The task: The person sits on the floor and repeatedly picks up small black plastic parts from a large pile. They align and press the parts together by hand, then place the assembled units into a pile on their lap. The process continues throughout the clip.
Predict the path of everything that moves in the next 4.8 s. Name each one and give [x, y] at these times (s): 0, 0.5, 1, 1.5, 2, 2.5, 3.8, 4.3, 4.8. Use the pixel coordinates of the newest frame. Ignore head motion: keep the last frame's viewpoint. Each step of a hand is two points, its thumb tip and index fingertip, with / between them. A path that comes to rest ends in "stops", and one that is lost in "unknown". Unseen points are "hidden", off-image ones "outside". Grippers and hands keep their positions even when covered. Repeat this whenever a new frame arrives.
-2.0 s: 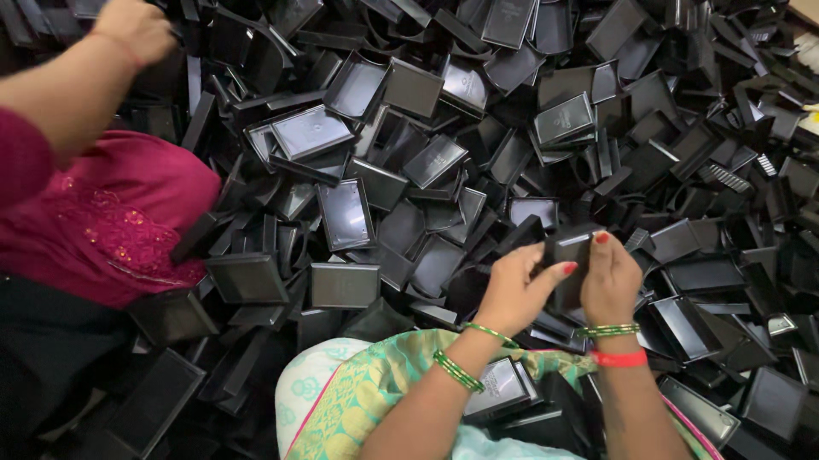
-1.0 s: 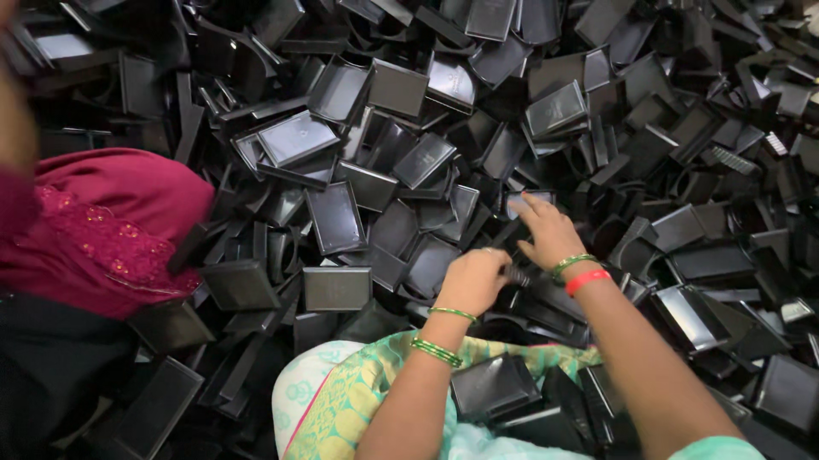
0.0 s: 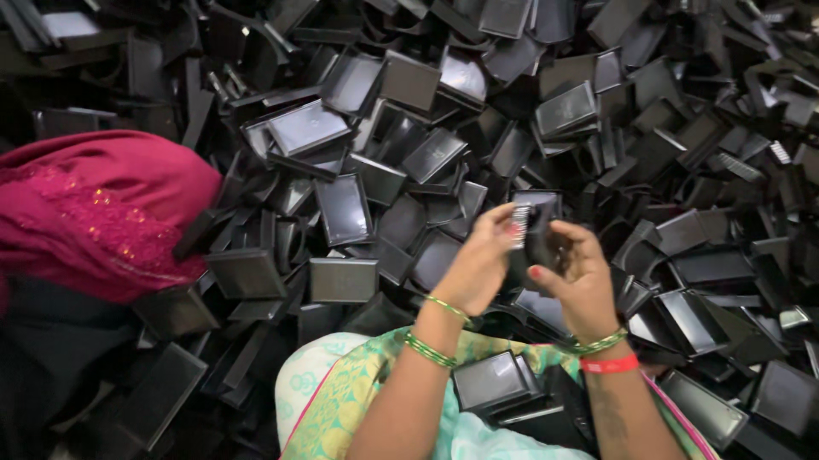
black plastic tray: [512, 243] [510, 232] [512, 225] [605, 264] [499, 422] stops
black ribbed plastic insert: [536, 240] [527, 242] [522, 227] hidden hidden hidden hidden hidden hidden
black plastic tray: [434, 156] [434, 156] [434, 156] [434, 156] [434, 156] [432, 155] [523, 233] [530, 235] [505, 217]
left hand: [512, 230]/[518, 210] [496, 216]/[516, 195] [496, 226]/[512, 200] [598, 292]/[571, 280] [461, 203]/[440, 190] [447, 204]/[414, 181] [511, 223]/[514, 203] [518, 234]/[497, 191] [504, 230]/[495, 196]
right hand: [523, 273]/[548, 224] [512, 270]/[541, 222] [517, 260]/[530, 220] [642, 240]/[622, 268] [499, 337]/[498, 334] [445, 143]/[461, 124] [540, 231]/[530, 229] [541, 246]/[542, 206] [501, 261]/[513, 213]

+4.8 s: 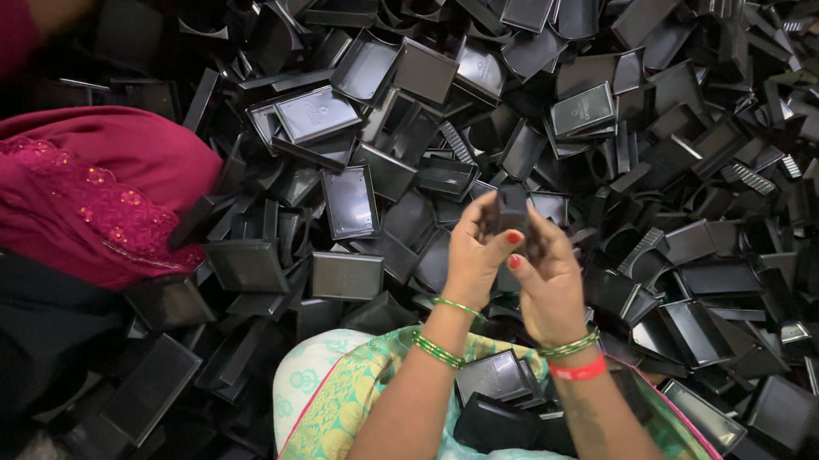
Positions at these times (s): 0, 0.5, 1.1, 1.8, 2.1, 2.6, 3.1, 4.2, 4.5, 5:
black plastic tray: [516, 217] [526, 265] [486, 420] stops
black plastic tray: [445, 176] [445, 176] [445, 176] [429, 199] [432, 181] [430, 192] [494, 204] [512, 238] [528, 250] [478, 344]
black ribbed plastic insert: [457, 143] [457, 143] [457, 143] [457, 143] [457, 143] [487, 127] [531, 200] hidden hidden hidden
left hand: [514, 231]/[505, 195] [525, 223]/[499, 232] [466, 201]/[454, 210] [452, 194]/[410, 185] [429, 197]/[400, 183] [400, 191]/[433, 170] [497, 209]/[490, 171] [489, 201]/[487, 209] [509, 209]/[489, 232] [447, 187]/[450, 203]
right hand: [510, 262]/[524, 214] [534, 282]/[541, 258] [514, 260]/[511, 230] [480, 232]/[473, 223] [474, 174]/[473, 168] [491, 141]/[506, 128] [529, 202]/[543, 162] [544, 233]/[515, 214] [518, 286]/[531, 255] [506, 352]/[480, 325]

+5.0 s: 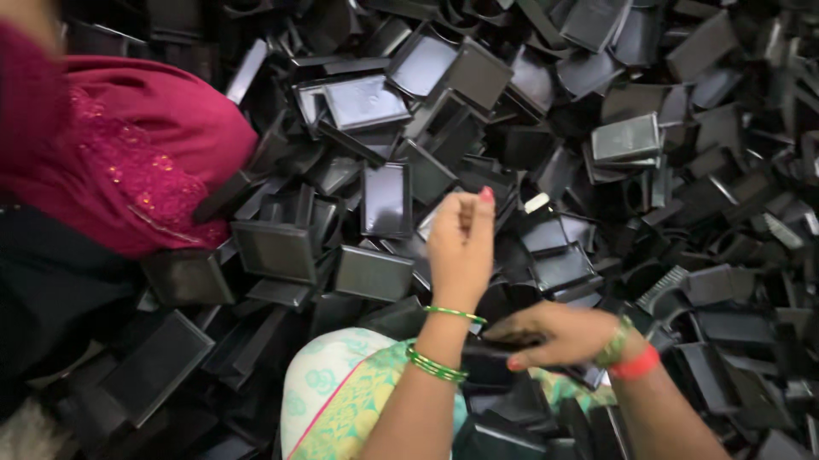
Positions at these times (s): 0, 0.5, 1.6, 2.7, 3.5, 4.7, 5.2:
black plastic tray: [433, 224] [433, 224] [487, 211] [540, 238] [528, 250] hidden hidden
black ribbed plastic insert: hidden hidden [561, 176] [559, 258] [539, 252] hidden hidden
black plastic tray: hidden hidden hidden hidden hidden [522, 173] [556, 182]
left hand: [487, 197]/[485, 214] [527, 225]/[510, 224] [492, 202]/[501, 210] [536, 234]/[536, 219] [519, 230]/[531, 234] [461, 193]/[485, 204] [487, 201]/[496, 206]
right hand: [517, 372]/[491, 340] [544, 239]/[539, 221] [555, 169]/[588, 166] [562, 252]/[571, 224] [572, 251]/[561, 211] [503, 178]/[533, 144] [566, 166]/[572, 144]

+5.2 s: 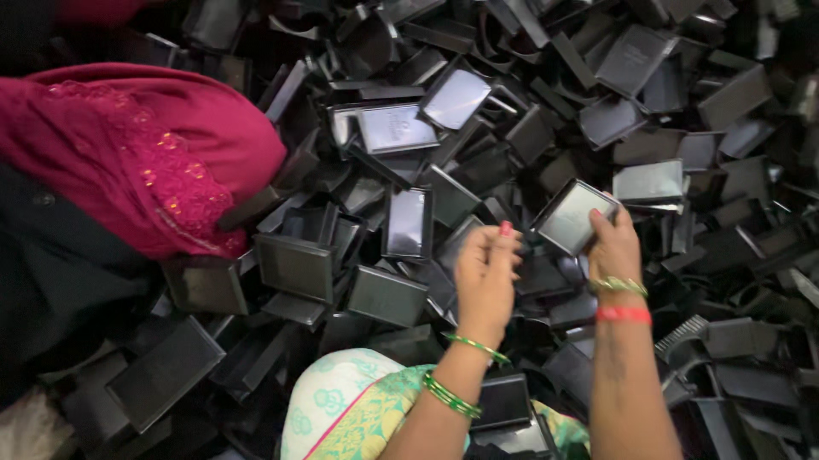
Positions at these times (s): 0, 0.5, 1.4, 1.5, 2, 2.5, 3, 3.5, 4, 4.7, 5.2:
black plastic tray: [576, 217] [554, 286] [573, 298] [572, 296] [601, 314] [585, 419] hidden hidden hidden hidden hidden
black plastic tray: hidden hidden hidden hidden hidden hidden hidden [543, 242] [504, 261] [483, 254] [538, 298]
black ribbed plastic insert: hidden hidden hidden hidden hidden hidden hidden hidden hidden [589, 201] [587, 294]
left hand: [506, 232]/[515, 237] [537, 255]/[562, 259] [563, 263]/[574, 244] [562, 262]/[574, 245] [617, 321]/[591, 295] [566, 279]/[552, 266] [494, 230]/[488, 224] [538, 254]/[495, 229] [540, 268]/[488, 228] [512, 252]/[455, 220] [560, 283]/[565, 265]
right hand: [588, 202]/[595, 181] [556, 297]/[586, 258] [570, 299]/[601, 253] [567, 298]/[596, 253] [643, 291]/[611, 304] [594, 382]/[583, 383] [527, 299]/[546, 261] [534, 252]/[543, 245] [557, 275]/[550, 251] [587, 220]/[599, 208] [609, 296]/[608, 277]

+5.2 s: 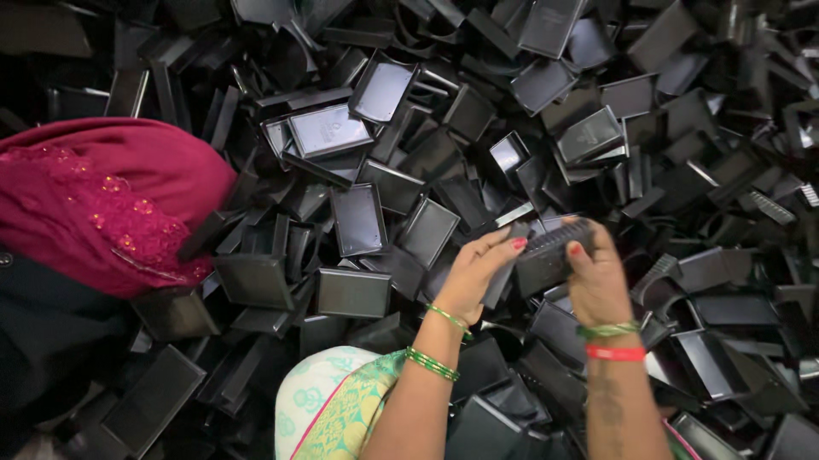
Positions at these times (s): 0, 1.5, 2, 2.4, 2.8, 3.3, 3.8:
black plastic tray: [503, 266] [502, 271] [571, 390] hidden hidden hidden hidden
black ribbed plastic insert: hidden hidden hidden hidden [506, 157] [550, 172] [514, 246]
left hand: [519, 247]/[525, 229] [469, 214]/[478, 236] [445, 211]/[469, 222] [426, 209]/[449, 217] [458, 215]/[468, 223] [466, 214]/[466, 218] [507, 230]/[509, 212]
right hand: [572, 251]/[569, 232] [508, 291]/[504, 260] [595, 403]/[579, 375] [552, 260]/[549, 243] [492, 180]/[516, 135] [532, 204]/[550, 190] [494, 289]/[504, 251]

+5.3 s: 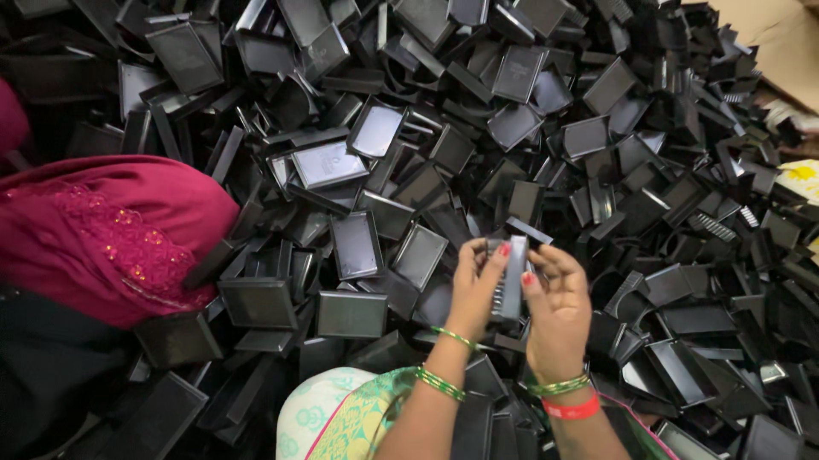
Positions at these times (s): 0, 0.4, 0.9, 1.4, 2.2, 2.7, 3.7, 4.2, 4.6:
black ribbed plastic insert: [502, 281] [505, 280] [491, 278] [527, 293] [525, 280] [521, 282] hidden hidden hidden
left hand: [501, 253]/[493, 243] [512, 257]/[503, 240] [496, 247]/[500, 238] [531, 269]/[532, 248] [521, 270]/[531, 260] [525, 274]/[510, 262] [530, 277]/[526, 277] [465, 242]/[461, 242] [379, 218]/[380, 220]
right hand: [529, 277]/[541, 252] [514, 284]/[526, 254] [511, 295]/[529, 243] [542, 277]/[555, 242] [547, 264]/[545, 237] [547, 262]/[540, 267] [605, 441]/[608, 424] [569, 390]/[567, 360] [496, 296]/[491, 279]

